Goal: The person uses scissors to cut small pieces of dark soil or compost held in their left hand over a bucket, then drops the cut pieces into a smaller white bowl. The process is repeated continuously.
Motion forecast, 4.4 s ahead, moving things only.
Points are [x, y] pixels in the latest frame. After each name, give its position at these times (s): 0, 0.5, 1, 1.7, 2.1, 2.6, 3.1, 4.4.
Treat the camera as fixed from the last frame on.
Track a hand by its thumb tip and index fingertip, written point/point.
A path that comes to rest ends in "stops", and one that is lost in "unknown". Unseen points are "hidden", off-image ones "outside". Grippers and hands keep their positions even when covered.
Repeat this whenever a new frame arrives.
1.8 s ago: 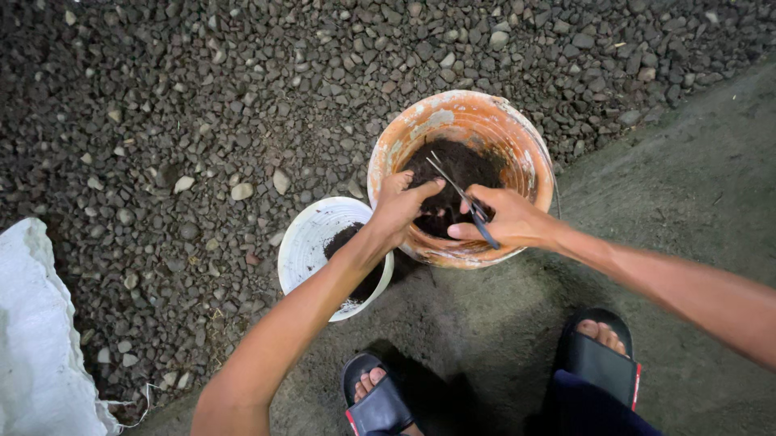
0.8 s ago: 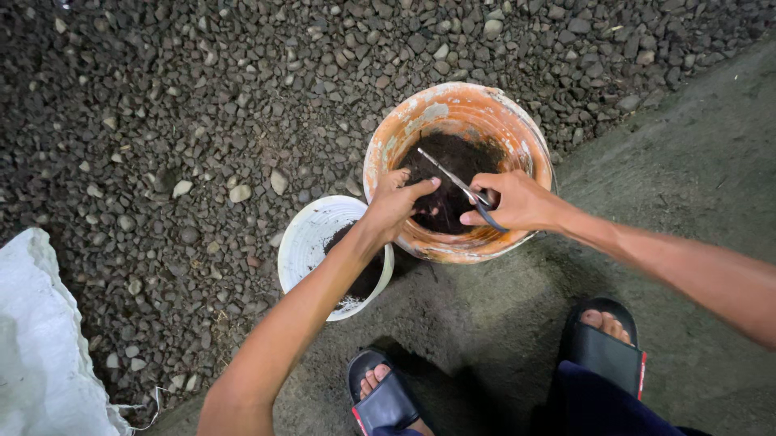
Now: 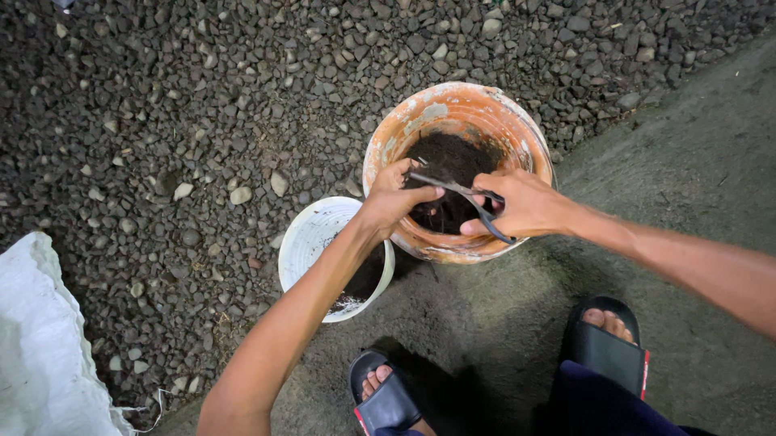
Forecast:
clump of dark rooty soil: [420, 179] [425, 181] [435, 193] [418, 170] [413, 169] [417, 172] [418, 176] [411, 165]
left hand: [442, 193]/[437, 174] [450, 197]/[447, 177] [457, 210]/[459, 194] [440, 183]/[438, 165] [434, 177]/[434, 163] [439, 183]/[426, 151] [440, 189]/[421, 160] [430, 167]/[422, 151]
right hand: [469, 232]/[488, 206] [470, 229]/[482, 199] [466, 236]/[481, 200] [475, 224]/[495, 204] [464, 235]/[480, 217] [470, 228]/[492, 212] [476, 232]/[493, 216] [442, 225]/[463, 210]

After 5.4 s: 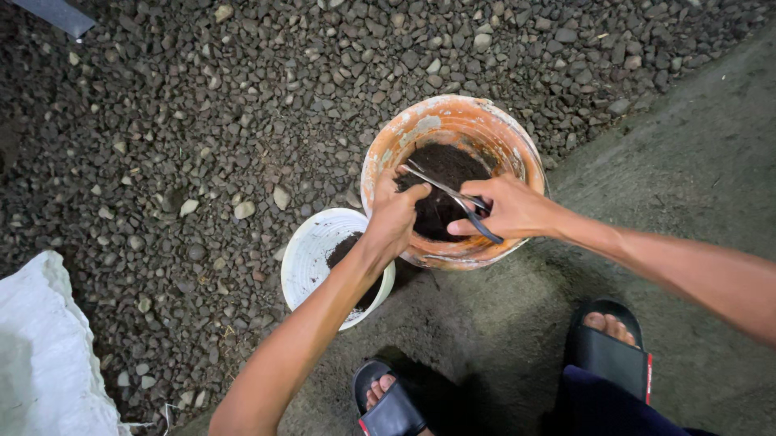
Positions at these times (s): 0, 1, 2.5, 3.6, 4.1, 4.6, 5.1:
black-handled scissors: [456, 196] [479, 195] [456, 193] [464, 197] [466, 198] [467, 205] [446, 196]
left hand: [429, 186]/[413, 166] [417, 172]/[408, 161] [423, 176]/[414, 165] [432, 183]/[426, 174] [431, 188]/[425, 175] [409, 167]/[401, 161] [424, 170]/[414, 162]
right hand: [455, 232]/[481, 215] [467, 223]/[481, 218] [448, 226]/[468, 216] [456, 226]/[480, 220] [461, 227]/[483, 220] [457, 238]/[461, 223] [432, 227]/[443, 205]

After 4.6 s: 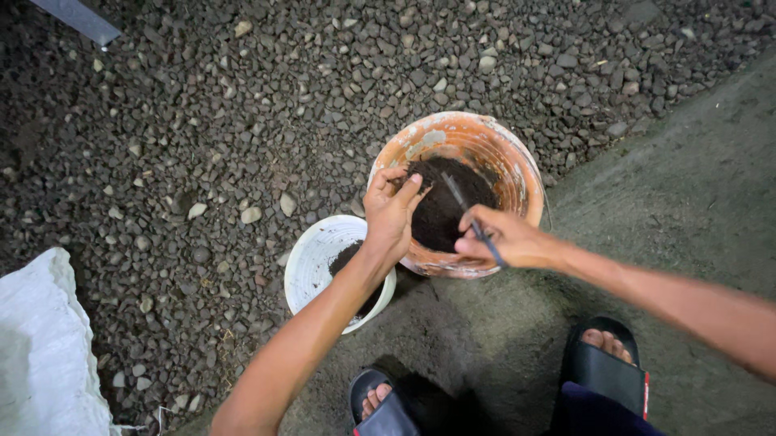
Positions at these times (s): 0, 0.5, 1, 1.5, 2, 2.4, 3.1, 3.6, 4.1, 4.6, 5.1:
black-handled scissors: [470, 217] [450, 208] [448, 202] [455, 207] [457, 205] [463, 210] [464, 211] [474, 205] [455, 218] stops
clump of dark rooty soil: [411, 178] [420, 178] [410, 181] [424, 191] [423, 194] [421, 199] [418, 199] [412, 200] [419, 195] [413, 199] [420, 207]
left hand: [415, 178]/[407, 172] [430, 181]/[420, 173] [420, 178]/[410, 175] [437, 188]/[427, 191] [435, 192]/[426, 193] [434, 198]/[425, 199] [430, 199]/[422, 200] [424, 199]/[417, 198] [430, 194]/[425, 189] [425, 193]/[422, 192] [435, 201]/[432, 204]
right hand: [459, 248]/[463, 234] [436, 237]/[447, 216] [434, 232]/[458, 216] [442, 239]/[458, 209] [445, 234]/[465, 210] [458, 242]/[475, 224] [458, 241]/[474, 224] [468, 238]/[480, 221] [445, 253]/[449, 228] [448, 251]/[462, 220] [453, 253]/[468, 223]

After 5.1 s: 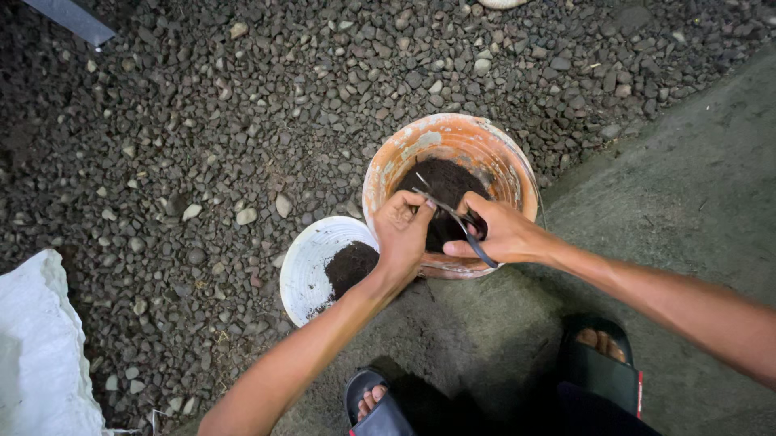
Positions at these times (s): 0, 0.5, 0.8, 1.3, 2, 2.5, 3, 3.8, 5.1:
black-handled scissors: [451, 212] [451, 209] [453, 209] [459, 211] [466, 219] [453, 217] [446, 213] [452, 212] [453, 222]
left hand: [432, 201]/[429, 203] [429, 197]/[426, 199] [426, 193]/[424, 195] [435, 200]/[431, 201] [430, 201]/[428, 200] [424, 193]/[423, 183] [425, 198]/[413, 183] [423, 198]/[419, 195] [422, 195]/[417, 189]
right hand: [449, 252]/[465, 222] [449, 247]/[467, 221] [449, 243]/[471, 220] [455, 245]/[478, 225] [459, 250]/[486, 232] [445, 252]/[454, 236] [439, 248]/[455, 233] [446, 242]/[470, 232] [441, 253]/[461, 236]

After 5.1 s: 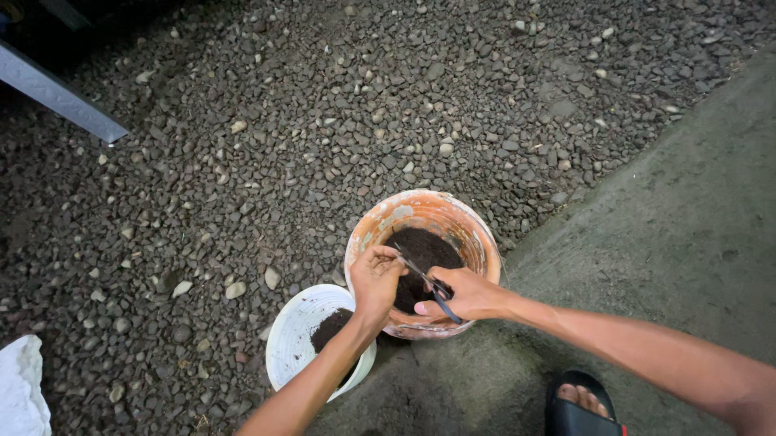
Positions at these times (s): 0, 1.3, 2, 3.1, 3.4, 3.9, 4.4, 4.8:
black-handled scissors: [429, 282] [449, 268] [505, 204] [487, 214] [485, 207] [455, 202] stops
worn orange bucket with soil: [422, 264] [422, 264] [441, 241] [432, 260] [429, 257] [421, 255] [422, 255] [416, 257]
left hand: [401, 260]/[396, 254] [385, 248]/[396, 252] [347, 334]/[345, 327] [370, 355]/[341, 337] [366, 353]/[343, 327] [372, 353]/[351, 329] [354, 339]/[317, 321] [362, 327]/[342, 316]
right hand: [419, 312]/[438, 296] [450, 303]/[459, 283] [487, 225]/[489, 215] [480, 236]/[480, 235] [480, 230]/[481, 230] [459, 222]/[459, 201] [450, 221]/[460, 217] [454, 230]/[452, 221]

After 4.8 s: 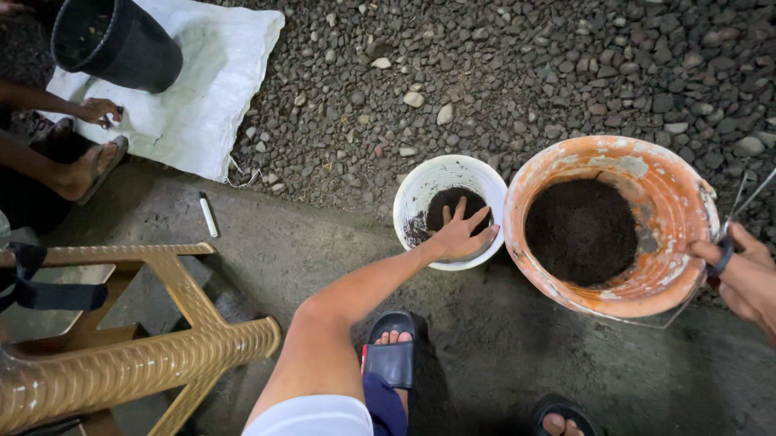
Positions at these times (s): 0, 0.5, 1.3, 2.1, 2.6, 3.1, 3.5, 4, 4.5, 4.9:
black-handled scissors: [729, 224] [714, 271] outside [669, 285] [690, 264] [702, 280] [684, 283] [688, 288] [683, 285] [703, 285]
clump of dark rooty soil: hidden hidden [467, 192] [661, 190] [682, 226] [657, 222] [644, 233] [631, 232] [630, 235] [635, 228]
left hand: [499, 233]/[489, 206] [464, 238]/[481, 204] [471, 202]/[474, 183] [650, 204]/[644, 184] [680, 244]/[669, 225] [656, 232]/[652, 212] [640, 243]/[651, 225] [634, 244]/[642, 233] [633, 248]/[637, 238] [640, 239]/[643, 227]
right hand: [689, 244]/[695, 232] [675, 282]/[681, 264] [754, 284]/outside [625, 306]/[646, 287] [649, 272]/[672, 277] [665, 285]/[666, 284] [648, 300]/[653, 284] [655, 315]/[687, 317] [654, 312]/[677, 309] [661, 319]/[695, 290]

